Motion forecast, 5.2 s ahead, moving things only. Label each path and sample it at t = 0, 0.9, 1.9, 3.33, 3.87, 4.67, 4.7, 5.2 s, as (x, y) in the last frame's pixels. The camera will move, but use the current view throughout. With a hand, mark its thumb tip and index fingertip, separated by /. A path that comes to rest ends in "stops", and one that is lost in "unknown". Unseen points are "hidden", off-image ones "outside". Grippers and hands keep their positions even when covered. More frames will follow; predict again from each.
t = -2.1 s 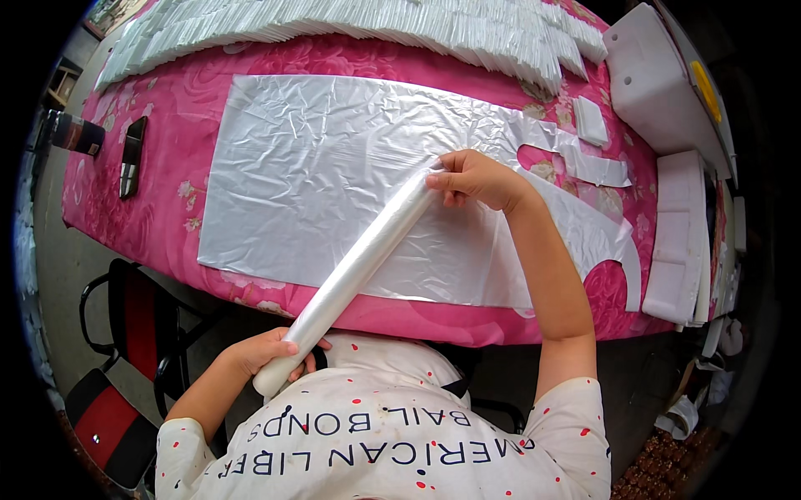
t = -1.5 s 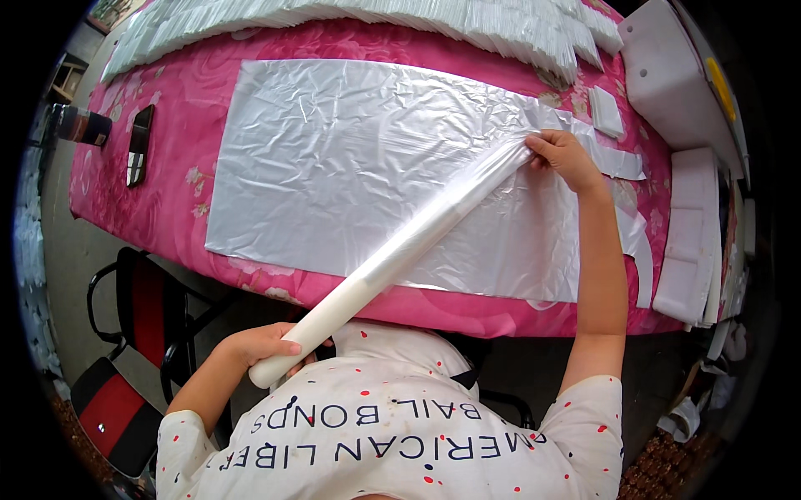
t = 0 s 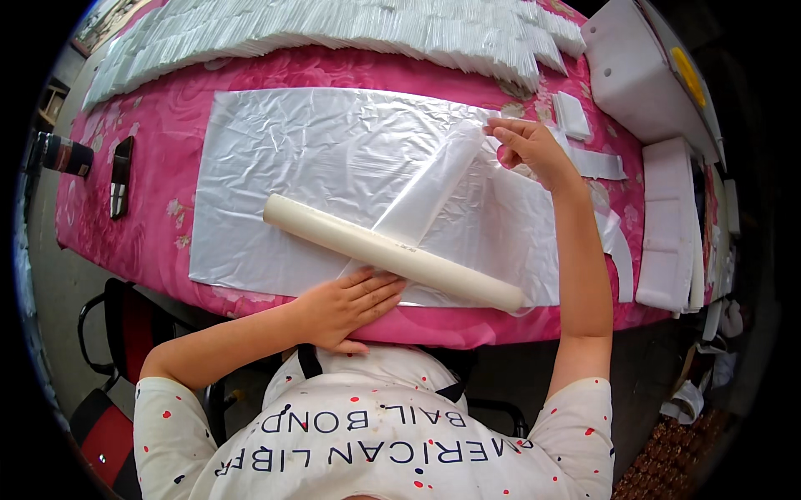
white plastic pipe: (393, 256) (393, 256) (431, 247) (454, 135) stops
translucent white plastic apron: (414, 209) (421, 201) (412, 212) (401, 236) (410, 213) (412, 208) (413, 208) (399, 253)
left hand: (372, 352)/(396, 292) (374, 352)/(397, 296) (384, 340)/(407, 293) (385, 327)/(394, 251) (407, 280)/(404, 219) (387, 243)/(406, 211) (387, 244)/(406, 213) (371, 290)/(393, 259)
right hand: (494, 131)/(487, 126) (491, 118)/(490, 116) (446, 267)/(441, 230) (421, 276)/(405, 259) (418, 225)/(422, 242) (436, 229)/(416, 206) (435, 230)/(416, 209) (424, 275)/(410, 262)

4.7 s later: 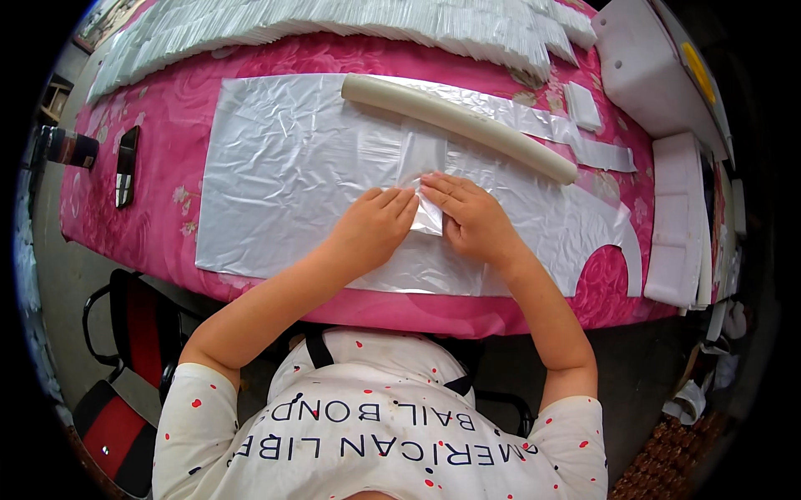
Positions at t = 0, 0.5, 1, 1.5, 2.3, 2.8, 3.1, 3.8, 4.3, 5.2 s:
white plastic pipe: (466, 121) (466, 121) (466, 121) (466, 121) (466, 121) (466, 121) (466, 121) (466, 121) (450, 201) (496, 230)
translucent white plastic apron: (424, 194) (411, 240) (407, 213) (421, 212) hidden hidden (421, 230) (577, 102) stops
left hand: (397, 232)/(417, 200) (381, 277)/(403, 246) (391, 227)/(373, 185) (435, 252)/(418, 184) (336, 305)/(343, 285) (294, 321)/(297, 315) (331, 305)/(334, 275) (341, 292)/(349, 261) (454, 273)/(461, 210) (490, 297)/(505, 248)
right hand: (446, 218)/(427, 196) (434, 263)/(421, 250) (425, 221)/(434, 236) (424, 215)/(432, 233) (364, 218)/(375, 171) (292, 322)/(278, 299) (447, 215)/(448, 210) (562, 114)/(575, 99) (474, 283)/(480, 243) (543, 236)/(561, 206)

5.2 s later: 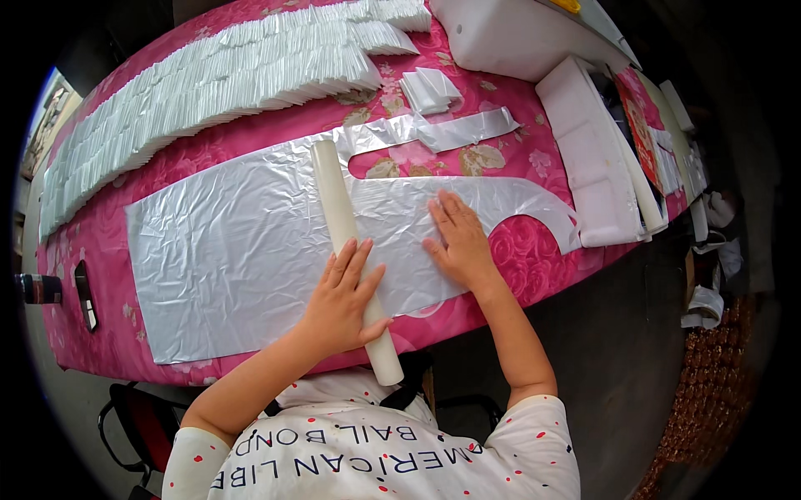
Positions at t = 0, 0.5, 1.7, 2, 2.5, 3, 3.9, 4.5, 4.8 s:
white plastic pipe: (352, 260) (353, 261) (347, 265) (355, 263) (347, 269) (342, 264) (342, 264) (323, 274) (349, 262)
translucent white plastic apron: (315, 250) (315, 250) (282, 259) (270, 253) (258, 251) (262, 252) (246, 246) (219, 255) (219, 255)
left hand: (385, 320)/(381, 269) (383, 320)/(379, 269) (183, 308)/(186, 305) (187, 278)/(183, 256) (342, 277)/(331, 233) unknown
right hand: (432, 237)/(440, 201) (544, 215)/(552, 204) (366, 358)/(402, 346) (376, 357)/(403, 346) (368, 350)/(394, 344) (362, 134)/(350, 144) (145, 267)/(141, 243) (273, 296)/(257, 255) (371, 273)/(361, 236)

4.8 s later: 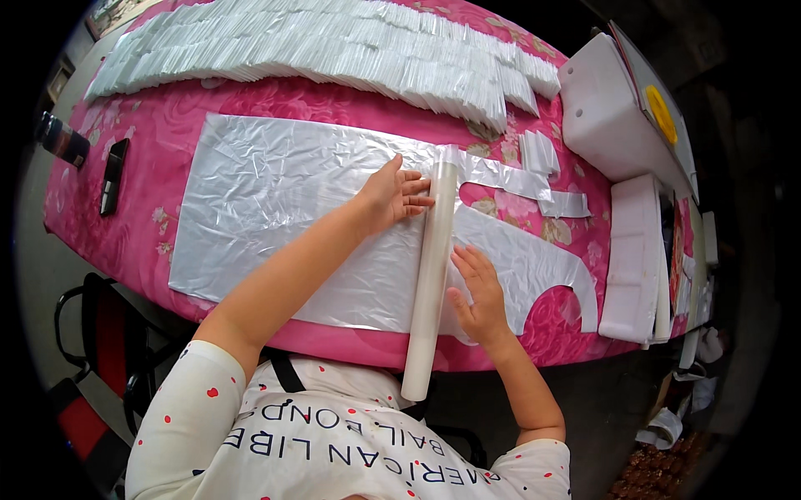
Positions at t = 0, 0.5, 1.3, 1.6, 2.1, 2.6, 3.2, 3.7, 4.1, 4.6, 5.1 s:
white plastic pipe: (433, 272) (345, 263) (202, 224) (219, 251) (314, 253) (304, 309) (304, 309) (312, 317) (309, 359) (366, 267) (366, 267)
translucent white plastic apron: (328, 207) (292, 226) (199, 204) (217, 212) (337, 208) (335, 271) (331, 273) (382, 256) (436, 254) (394, 231) (384, 234)
left hand: (401, 155)/(423, 176) (237, 174)/(276, 187) (220, 329)/(187, 289) (188, 347)/(237, 321) (278, 319)/(297, 327) (261, 353)/(283, 373) (259, 361)/(283, 375) (253, 372)/(269, 384) (243, 391)/(254, 382) (332, 325)/(354, 291) (355, 373)/(368, 317)
right hand: (448, 290)/(454, 255) (294, 328)/(275, 284) (190, 212)/(209, 166) (208, 185)/(217, 168) (311, 213)/(327, 198) (400, 204)/(403, 193) (394, 209)/(395, 212) (456, 191)/(457, 197) (513, 192)/(515, 200) (444, 176)/(448, 183) (419, 227)/(430, 192)

